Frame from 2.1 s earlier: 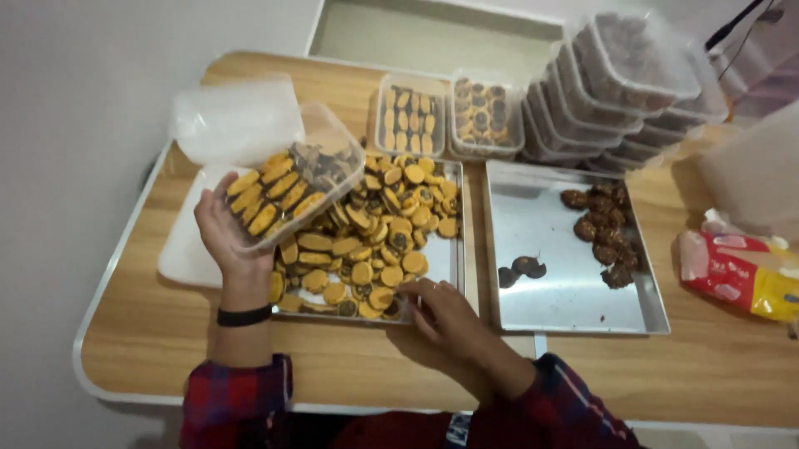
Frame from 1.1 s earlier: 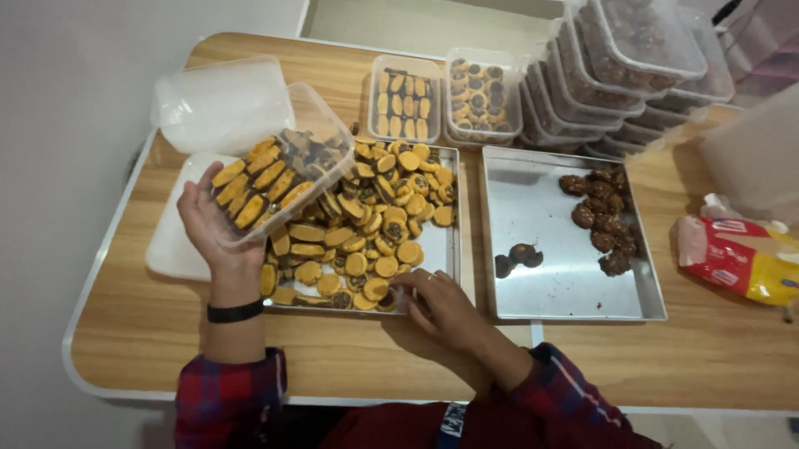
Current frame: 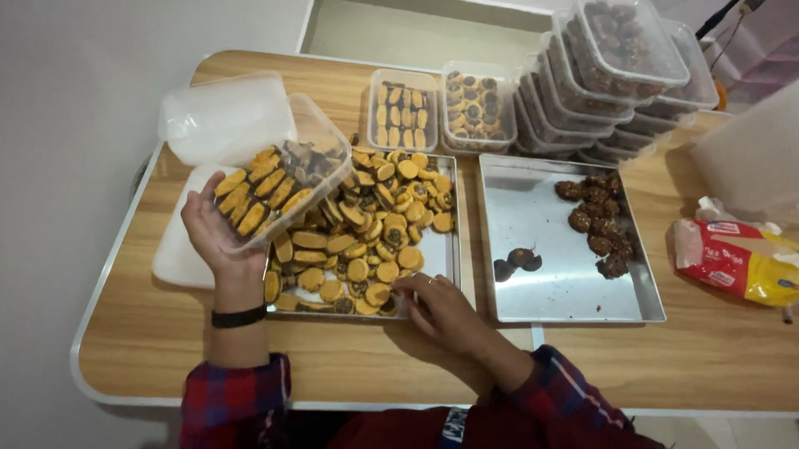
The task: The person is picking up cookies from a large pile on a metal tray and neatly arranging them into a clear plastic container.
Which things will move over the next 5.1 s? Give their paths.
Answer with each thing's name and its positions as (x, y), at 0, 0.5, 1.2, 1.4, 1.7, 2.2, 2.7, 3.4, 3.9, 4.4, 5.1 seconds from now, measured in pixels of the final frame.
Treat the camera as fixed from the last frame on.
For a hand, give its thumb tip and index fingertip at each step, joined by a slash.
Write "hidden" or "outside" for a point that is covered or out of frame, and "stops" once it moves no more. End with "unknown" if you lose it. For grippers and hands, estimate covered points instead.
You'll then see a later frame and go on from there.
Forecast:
clear plastic container of oblong cookies: (277, 176) (257, 160) (259, 154) (259, 162) (264, 162) (283, 156) (309, 168) (307, 173) (251, 168) (244, 180) (258, 173)
oblong yellow chocolate-edged cookie: hidden hidden hidden hidden hidden hidden (362, 163) (346, 192) (301, 146) (301, 163) (311, 168)
left hand: (191, 191)/(221, 172) (171, 186)/(200, 168) (184, 172)/(209, 162) (180, 185)/(204, 173) (179, 182)/(207, 163) (191, 175)/(214, 157) (217, 184)/(232, 161) (221, 186)/(234, 165) (186, 182)/(200, 169) (186, 186)/(194, 170) (190, 190)/(208, 177)

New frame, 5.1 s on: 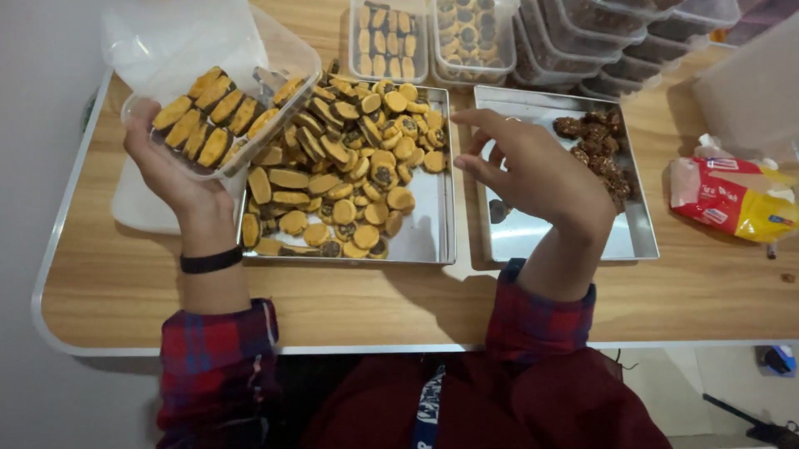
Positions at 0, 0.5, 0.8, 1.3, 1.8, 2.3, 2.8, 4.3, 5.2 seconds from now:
clear plastic container of oblong cookies: (225, 96) (229, 97) (232, 94) (233, 98) (223, 98) (216, 94) (218, 105) (214, 66) (291, 99)
oblong yellow chocolate-edged cookie: (287, 91) (289, 94) (289, 93) (293, 95) (286, 89) (282, 86) (284, 90) (267, 59) (345, 121)
left hand: (143, 112)/(166, 100) (152, 109)/(167, 99) (154, 108)/(168, 102) (156, 109)/(170, 97) (142, 115)/(154, 107) (144, 101)/(149, 89) (143, 114)/(149, 109) (116, 106)/(135, 89) (175, 117)/(209, 94)
right hand: (460, 163)/(451, 123) (450, 166)/(442, 125) (453, 165)/(444, 124) (431, 192)/(418, 139) (432, 193)/(419, 141) (438, 185)/(431, 138) (436, 193)/(427, 142) (344, 171)/(341, 143) (416, 116)/(412, 106)

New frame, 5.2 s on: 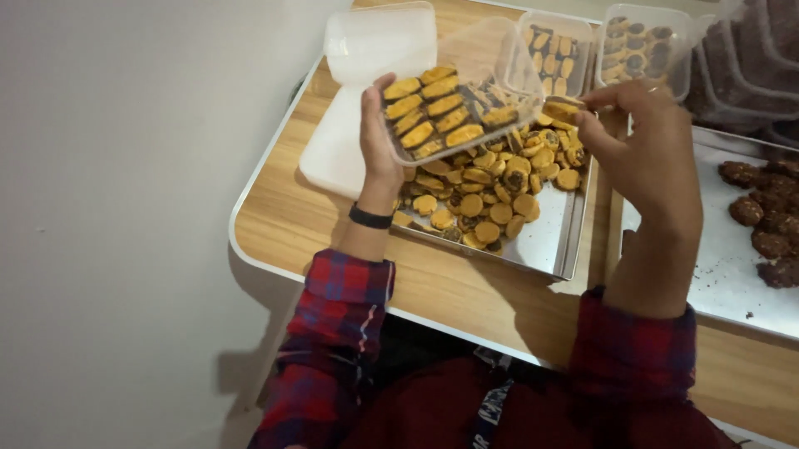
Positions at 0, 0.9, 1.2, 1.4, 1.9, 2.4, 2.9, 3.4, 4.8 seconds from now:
clear plastic container of oblong cookies: (459, 91) (496, 128) (478, 105) (430, 81) (414, 79) (423, 79) (431, 86) (506, 133) (427, 77)
oblong yellow chocolate-edged cookie: (501, 117) (531, 164) (515, 130) (476, 93) (452, 78) (464, 88) (473, 96) (540, 172) (470, 94)
oblong yellow chocolate-edged cookie: (563, 111) (525, 147) (508, 114) (465, 81) (439, 68) (452, 76) (461, 84) (535, 155) (458, 81)
oblong yellow chocolate-edged cookie: hidden hidden hidden hidden hidden hidden (453, 176) (538, 131) (450, 68)
left hand: (370, 92)/(396, 79) (416, 103)/(445, 93) (385, 94)/(413, 84) (349, 92)/(371, 78) (326, 91)/(346, 76) (333, 89)/(355, 73) (342, 90)/(363, 71) (430, 107)/(459, 101) (340, 86)/(360, 70)
right hand: (578, 118)/(575, 109) (535, 142)/(529, 141) (571, 106)/(568, 72) (571, 108)/(571, 89) (442, 179)/(453, 158) (444, 170)/(447, 169) (455, 189)/(466, 194) (555, 127)/(551, 127) (487, 182)/(487, 171)

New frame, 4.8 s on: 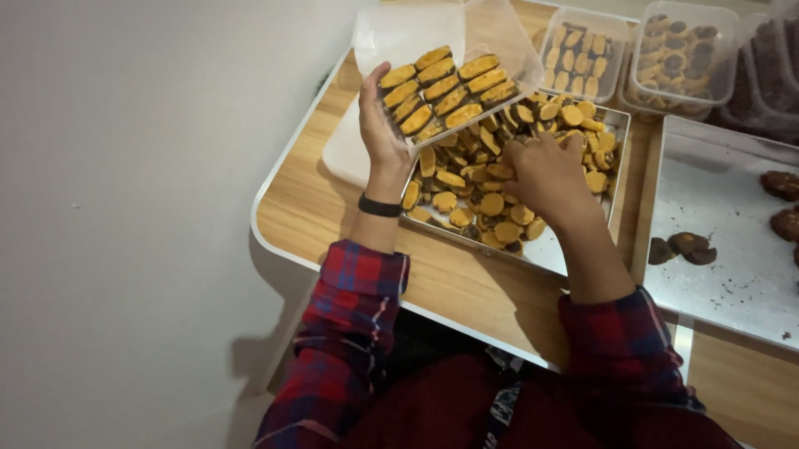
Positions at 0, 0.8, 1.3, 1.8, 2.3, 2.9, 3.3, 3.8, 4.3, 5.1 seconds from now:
clear plastic container of oblong cookies: (456, 75) (524, 128) (529, 138) (525, 133) (455, 81) (448, 83) (450, 82) (516, 117) (532, 144) (484, 106)
oblong yellow chocolate-edged cookie: (498, 94) (556, 168) (561, 179) (555, 173) (498, 92) (492, 86) (493, 89) (553, 152) (566, 188) (519, 121)
oblong yellow chocolate-edged cookie: (487, 80) (553, 149) (559, 162) (554, 156) (486, 80) (479, 74) (481, 76) (548, 136) (565, 171) (512, 106)
oblong yellow chocolate-edged cookie: (479, 66) (552, 131) (558, 144) (551, 137) (478, 67) (469, 62) (471, 64) (544, 119) (564, 153) (504, 91)
oblong yellow chocolate-edged cookie: (501, 171) (567, 111) (561, 122) (552, 119) (469, 52) (459, 49) (462, 51) (541, 100) (567, 134) (498, 78)
oblong yellow chocolate-edged cookie: hidden hidden hidden hidden hidden hidden (500, 154) (594, 106) (576, 116) (544, 154)
left hand: (367, 82)/(388, 66) (444, 98)/(471, 91) (454, 104)/(483, 97) (449, 102)/(474, 91) (368, 87)/(388, 71) (360, 91)/(377, 68) (364, 92)/(380, 69) (434, 98)/(463, 89) (465, 111)/(493, 101) (392, 90)/(412, 67)
right hand: (510, 184)/(511, 173) (585, 119)/(581, 110) (579, 124)/(571, 114) (569, 118)/(559, 104) (542, 139)/(536, 129) (520, 151)/(507, 151) (510, 160)/(517, 156) (616, 111)/(615, 100) (609, 112)/(609, 104) (562, 162)/(566, 150)

